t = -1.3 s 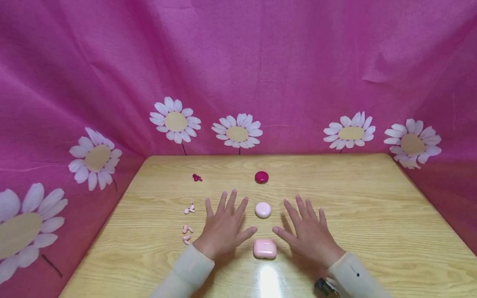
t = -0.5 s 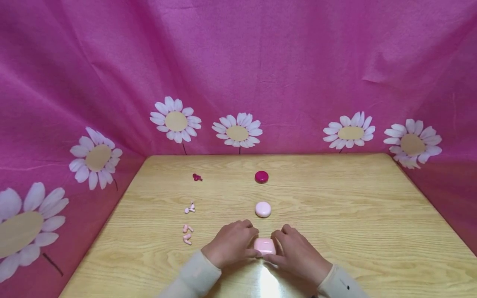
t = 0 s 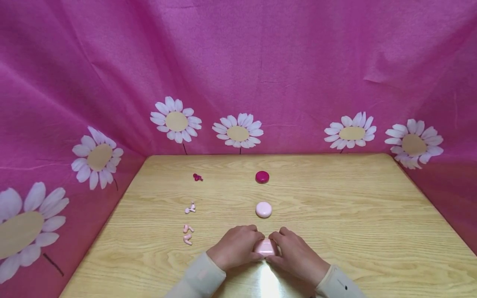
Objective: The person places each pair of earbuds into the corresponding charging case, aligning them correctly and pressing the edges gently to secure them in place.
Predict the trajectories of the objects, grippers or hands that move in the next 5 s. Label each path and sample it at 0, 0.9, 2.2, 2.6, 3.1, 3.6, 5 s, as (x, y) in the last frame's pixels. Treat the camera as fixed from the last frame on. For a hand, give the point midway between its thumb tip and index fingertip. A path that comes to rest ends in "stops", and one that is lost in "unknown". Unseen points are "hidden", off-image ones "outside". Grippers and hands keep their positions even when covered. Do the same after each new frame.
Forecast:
peach-pink rectangular charging case: (265, 248) (266, 232) (265, 204) stops
left hand: (264, 246) (266, 231) (260, 201) (261, 199) (261, 195) (260, 195) (207, 203)
right hand: (271, 247) (270, 230) (274, 202) (273, 202) (274, 198) (273, 202) (272, 205)

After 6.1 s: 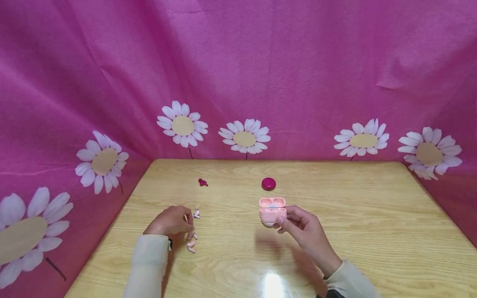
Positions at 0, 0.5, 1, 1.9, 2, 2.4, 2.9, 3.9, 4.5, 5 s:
peach-pink rectangular charging case: (273, 211) (274, 210) (273, 211) (273, 211) (273, 211) (269, 203) (265, 200) (264, 204) (269, 206) (269, 208)
peach-pink earbud: (192, 236) (194, 236) (194, 236) (211, 213) (214, 210) (228, 196) (235, 188) (257, 194) (266, 198) (268, 200)
left hand: (196, 225) (197, 231) (197, 231) (213, 210) (216, 207) (229, 195) (240, 188) (262, 194) (269, 198) (272, 202)
right hand: (279, 213) (280, 213) (279, 214) (279, 213) (279, 213) (274, 206) (271, 203) (269, 206) stops

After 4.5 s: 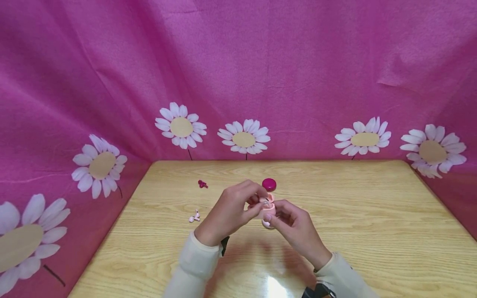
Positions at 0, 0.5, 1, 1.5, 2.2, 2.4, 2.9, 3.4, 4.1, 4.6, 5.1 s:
left hand: (269, 200) (272, 204) (272, 204) (272, 204) (272, 205) (271, 204) (273, 205) (273, 204) (272, 204) (258, 199) (246, 198)

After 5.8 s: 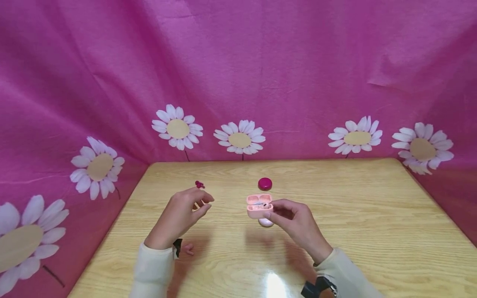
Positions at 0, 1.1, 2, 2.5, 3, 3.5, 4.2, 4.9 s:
peach-pink earbud: (188, 248) (188, 248) (190, 251) (190, 251) (201, 231) (211, 211) (232, 195) (237, 194)
left hand: (217, 203) (195, 229) (196, 242) (196, 242) (199, 225) (214, 210) (236, 196) (242, 194)

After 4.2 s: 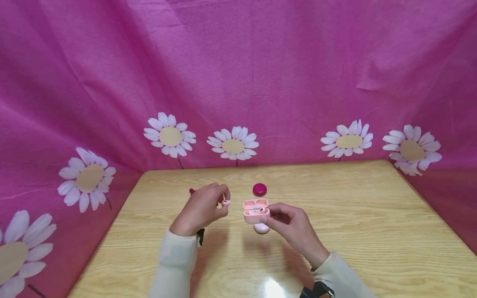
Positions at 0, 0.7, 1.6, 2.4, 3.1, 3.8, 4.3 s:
peach-pink earbud: (226, 202) (231, 201) (240, 204) (245, 208) (247, 210) stops
left hand: (230, 202) (236, 201) (246, 203) (250, 209) stops

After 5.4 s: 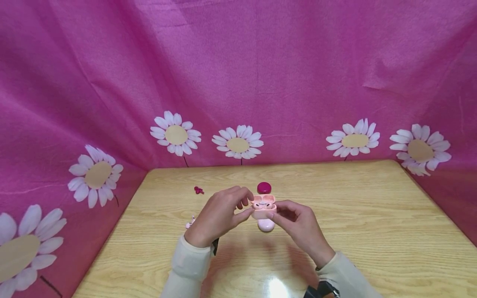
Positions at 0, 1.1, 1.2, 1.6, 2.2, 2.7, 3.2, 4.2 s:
left hand: (256, 204) (263, 196) stops
right hand: (271, 208) (275, 203) (275, 203) (278, 197) (278, 195) (278, 195) (278, 195) (278, 199)

